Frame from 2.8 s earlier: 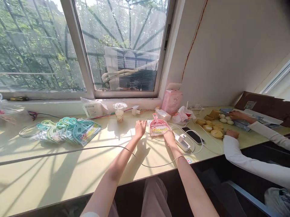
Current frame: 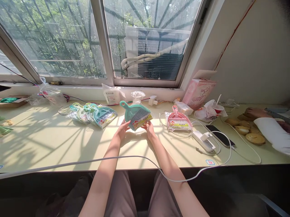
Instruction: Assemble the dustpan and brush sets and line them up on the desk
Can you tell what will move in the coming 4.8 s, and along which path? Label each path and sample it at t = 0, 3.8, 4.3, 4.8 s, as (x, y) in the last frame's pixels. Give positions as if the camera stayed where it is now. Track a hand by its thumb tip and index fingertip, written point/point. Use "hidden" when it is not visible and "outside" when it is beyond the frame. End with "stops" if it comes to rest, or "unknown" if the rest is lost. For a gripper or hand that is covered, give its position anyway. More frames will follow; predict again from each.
teal dustpan: (135, 114) (136, 133) (129, 121) (136, 126)
small teal brush: (138, 116) (156, 134) (154, 137) (136, 127)
left hand: (132, 121)/(132, 115) (130, 122)/(128, 123) (125, 116)/(123, 116) (137, 123)/(135, 120)
right hand: (143, 120)/(144, 119) (157, 124)/(154, 123) (152, 127)/(152, 126) (140, 117)/(140, 114)

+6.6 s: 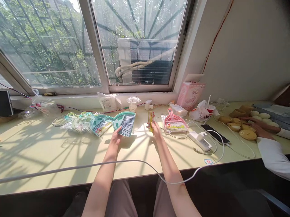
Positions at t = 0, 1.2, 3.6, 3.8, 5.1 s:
teal dustpan: (123, 122) (137, 131) (141, 121) (142, 122) (142, 129)
small teal brush: (126, 124) (137, 133) (143, 124) (144, 124) (144, 130)
colorful label card: (150, 121) (140, 137) (145, 125) (146, 126) (147, 131)
clear plastic bag: (75, 144) (75, 144) hidden (73, 128) (119, 129)
left hand: (123, 124)/(123, 122) (138, 135)/(139, 128) unknown
right hand: (147, 120)/(147, 122) (141, 133)/(138, 134) (146, 124)/(147, 124) (147, 124)/(147, 125) (147, 128)/(149, 127)

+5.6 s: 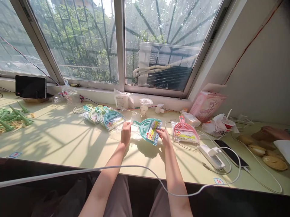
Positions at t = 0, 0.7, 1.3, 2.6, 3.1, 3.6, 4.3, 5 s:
teal dustpan: (149, 129) (145, 130) (145, 125) (150, 125) (148, 123) (152, 123) (150, 123) (149, 122)
small teal brush: (151, 131) (146, 132) (146, 127) (150, 127) (149, 126) (153, 125) (151, 125) (149, 125)
colorful label card: (153, 131) (148, 133) (148, 129) (150, 132) (150, 130) (154, 130) (152, 127) (150, 127)
clear plastic bag: (130, 119) (135, 118) (130, 122) (148, 125) (147, 124) (152, 125) (150, 124) (149, 123)
left hand: (129, 127)/(133, 122) (136, 129)/(141, 125) (132, 122)/(130, 120) (147, 131)/(142, 122) (145, 130)/(140, 121) (151, 134)/(143, 124) (148, 131)/(137, 123) (145, 129)/(140, 123)

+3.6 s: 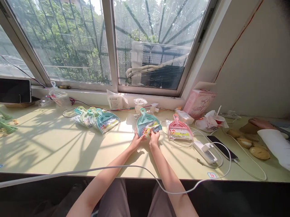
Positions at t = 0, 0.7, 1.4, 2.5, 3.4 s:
teal dustpan: (147, 123) (145, 123) (144, 122) (139, 124) (142, 123)
small teal brush: (148, 125) (146, 125) (144, 125) stops
colorful label card: (149, 130) (147, 128) (145, 127) (142, 129) (143, 129)
clear plastic bag: (147, 125) (145, 125) (144, 124) stops
left hand: (146, 134)/(138, 125) (143, 131)/(132, 124) (140, 129)/(135, 124) (138, 127)/(135, 128) (143, 131)/(138, 129)
right hand: (150, 127)/(153, 128) (148, 127)/(151, 127) (146, 127)/(149, 126) (142, 129)/(146, 128) (143, 129)/(148, 128)

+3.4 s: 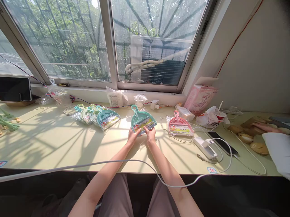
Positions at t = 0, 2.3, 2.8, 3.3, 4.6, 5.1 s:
teal dustpan: (142, 120) (139, 126) (140, 125) (142, 122) (145, 119) (205, 137)
small teal brush: (143, 122) (139, 128) (140, 127) (143, 124) (145, 121) (204, 140)
colorful label card: (144, 125) (140, 130) (141, 129) (143, 127) (145, 123) (203, 143)
clear plastic bag: (142, 122) (138, 127) (140, 126) (142, 124) (145, 120) (204, 139)
right hand: (143, 126)/(148, 124) (149, 124)/(150, 126) unknown

